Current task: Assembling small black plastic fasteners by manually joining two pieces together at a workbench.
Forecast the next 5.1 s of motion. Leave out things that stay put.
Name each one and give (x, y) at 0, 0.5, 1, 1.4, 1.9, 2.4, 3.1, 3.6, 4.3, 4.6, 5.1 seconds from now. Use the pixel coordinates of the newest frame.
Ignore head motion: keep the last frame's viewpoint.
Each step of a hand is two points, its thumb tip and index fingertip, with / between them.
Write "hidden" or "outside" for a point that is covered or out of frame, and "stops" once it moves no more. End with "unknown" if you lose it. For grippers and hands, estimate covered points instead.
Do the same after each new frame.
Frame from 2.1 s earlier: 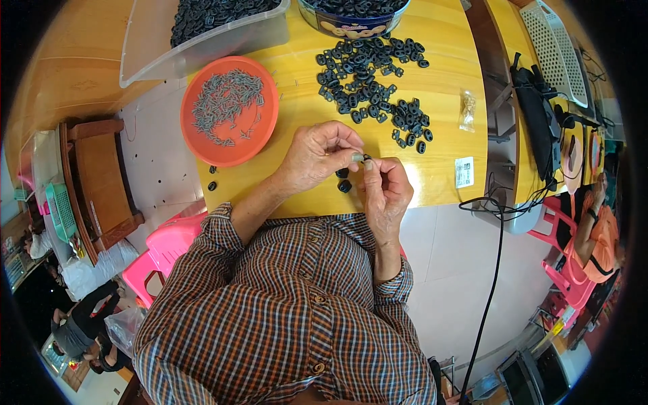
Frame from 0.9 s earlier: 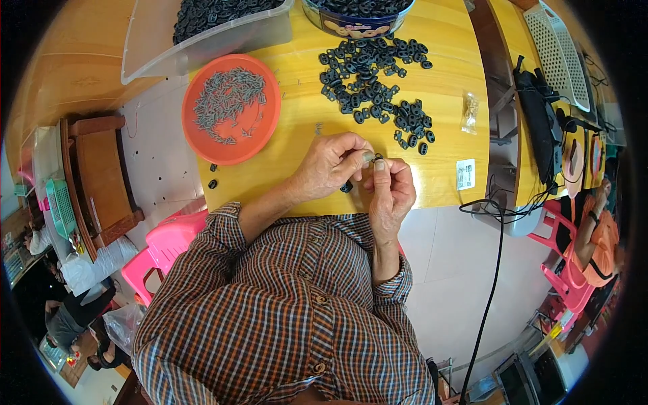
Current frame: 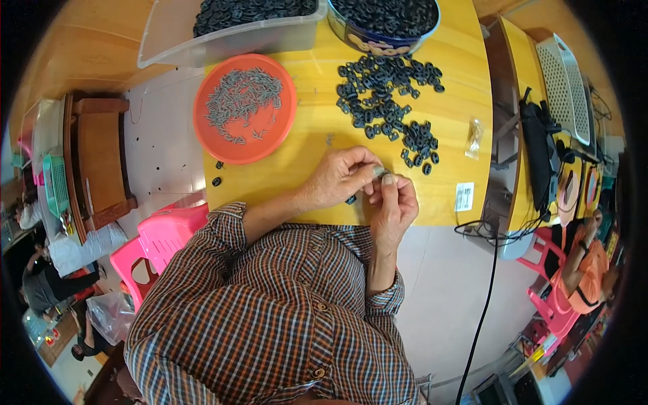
small black plastic plunger insert: (387, 173) (392, 173) (400, 175) (397, 174) (400, 179) (399, 178) (397, 176) (403, 175) stops
black oval plastic fastener housing: hidden hidden hidden hidden hidden hidden (385, 155) (386, 162) stops
tiny metal spring: (386, 169) (388, 169) (396, 172) (393, 171) (396, 175) (395, 174) (393, 173) (400, 172) (401, 174) hidden hidden
left hand: (376, 169)/(379, 170) (362, 185)/(367, 178) (315, 178)/(316, 171) (301, 181)/(301, 174) (349, 155)/(353, 150) (370, 143)/(368, 131) (378, 161)/(391, 145) (383, 172)/(391, 155) stops
right hand: (389, 178)/(384, 183) (395, 177)/(392, 184) (403, 179)/(400, 187) (401, 178)/(398, 187) (405, 184)/(401, 189) (404, 183)/(400, 189) (403, 182)/(398, 185) stops

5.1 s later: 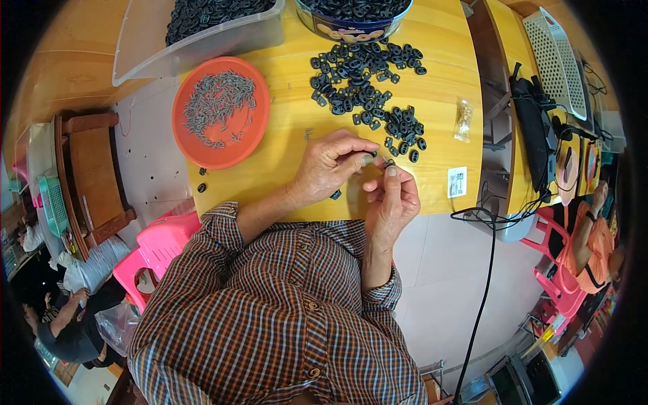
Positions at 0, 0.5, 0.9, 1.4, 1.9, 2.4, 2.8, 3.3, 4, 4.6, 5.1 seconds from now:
small black plastic plunger insert: (390, 164) (389, 164) (384, 164) (379, 164) (376, 165) (375, 165) (376, 166) (375, 165) (370, 174) stops
black oval plastic fastener housing: (372, 154) (370, 154) (371, 155) (371, 159) (370, 161) (369, 160) (370, 162) (370, 160) (366, 169) stops
left hand: (365, 159)/(373, 149) (364, 161)/(375, 146) (363, 162)/(376, 147) (366, 168)/(377, 150) (364, 168)/(375, 154) (363, 167)/(376, 154) (361, 167)/(375, 155) (363, 169)/(374, 154) (356, 173)/(369, 165) stops
right hand: (394, 170)/(387, 171) (394, 169)/(388, 171) (389, 169)/(383, 169) (384, 168)/(378, 167) (382, 170)/(377, 168) (382, 168)/(375, 169) (382, 169)/(377, 170) (380, 168)/(375, 172) stops

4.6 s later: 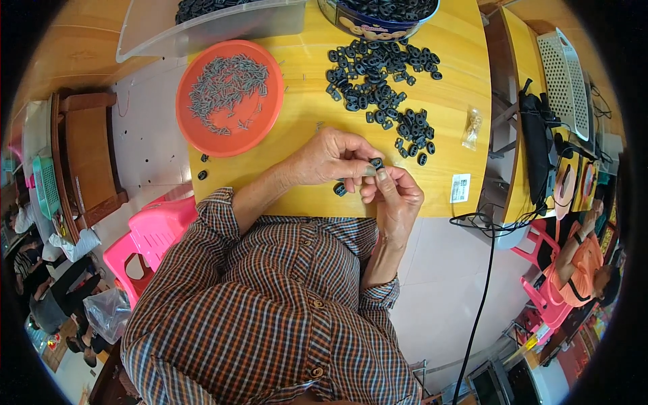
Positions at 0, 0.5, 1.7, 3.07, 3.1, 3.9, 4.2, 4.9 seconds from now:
black oval plastic fastener housing: (376, 163) (376, 164) (366, 180) (353, 178) stops
small black plastic plunger insert: hidden hidden hidden (398, 140) (398, 141) (404, 170) (405, 170) (399, 165)
left hand: (369, 169)/(381, 161) (368, 168)/(380, 160) (358, 182)/(369, 172) (351, 146)/(355, 139) (352, 146)/(355, 139) (372, 121)/(377, 112) (375, 125)/(383, 114) (382, 130)/(384, 123)
right hand: (383, 172)/(378, 177) (385, 171)/(380, 175) (382, 176)/(377, 176) (401, 144)/(406, 142) (400, 145)/(405, 144) (407, 174)/(409, 165) (407, 174)/(406, 168) (402, 168)/(402, 163)

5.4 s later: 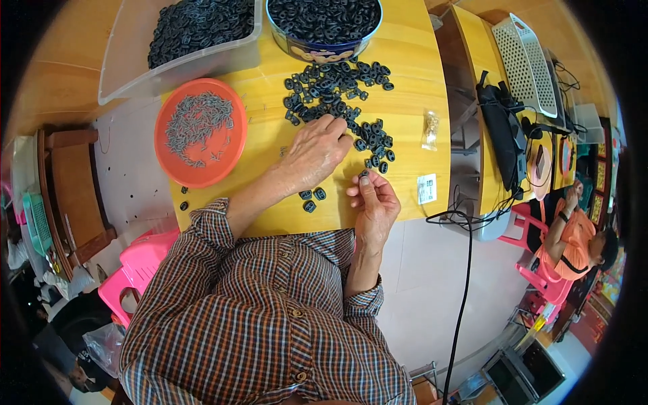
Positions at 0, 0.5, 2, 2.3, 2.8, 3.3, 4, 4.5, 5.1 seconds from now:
small black plastic plunger insert: (363, 175) (364, 175) (341, 181) (339, 175) (336, 172) (335, 172) (334, 174) (341, 173) (343, 172)
tiny metal spring: hidden hidden hidden hidden hidden hidden hidden (327, 157) (336, 167)
left hand: (339, 151)/(348, 141) (322, 133)/(331, 125) (332, 180)/(333, 177) (295, 154)/(293, 149) (264, 113)/(262, 111) (265, 114)/(263, 105) (265, 116)/(264, 111) (321, 159)/(325, 157) (328, 166)/(334, 163)
right hand: (367, 178)/(366, 173) (366, 178)/(367, 174) (345, 181)/(343, 179) (341, 178)/(341, 179) (339, 176)/(339, 177) (339, 176)/(340, 177) (338, 178)/(339, 178) (344, 177)/(344, 177) (346, 176)/(345, 176)

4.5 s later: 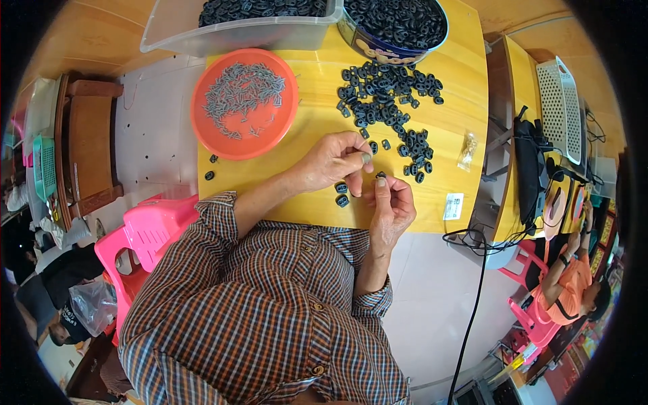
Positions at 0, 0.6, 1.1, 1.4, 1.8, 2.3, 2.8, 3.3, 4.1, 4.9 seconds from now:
tiny metal spring: (371, 157) (377, 168) (374, 170) (373, 172) (372, 171) (376, 169) (375, 167) (376, 165) (375, 167) (386, 172)
left hand: (365, 157)/(369, 156) (369, 166)/(376, 164) (367, 166)/(375, 163) (366, 166)/(375, 163) (364, 165)/(373, 163) (370, 164)/(373, 163) (372, 162)/(371, 166) (370, 159)/(372, 164) (371, 161)/(370, 164) (353, 136)/(357, 131)

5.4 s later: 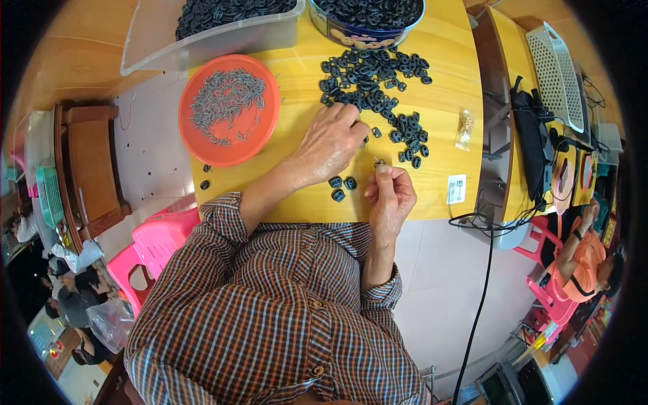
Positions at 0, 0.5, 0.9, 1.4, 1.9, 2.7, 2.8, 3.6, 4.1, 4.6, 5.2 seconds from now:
black oval plastic fastener housing: (366, 139) (368, 139) (370, 145) (370, 152) (368, 156) (367, 155) (368, 156) (367, 161) stops
left hand: (358, 142)/(361, 135) (364, 146)/(372, 135) (362, 151)/(374, 139) (363, 160)/(376, 146) (365, 166)/(375, 150) (363, 167)/(377, 149) (363, 167)/(377, 149) (361, 170)/(376, 156) stops

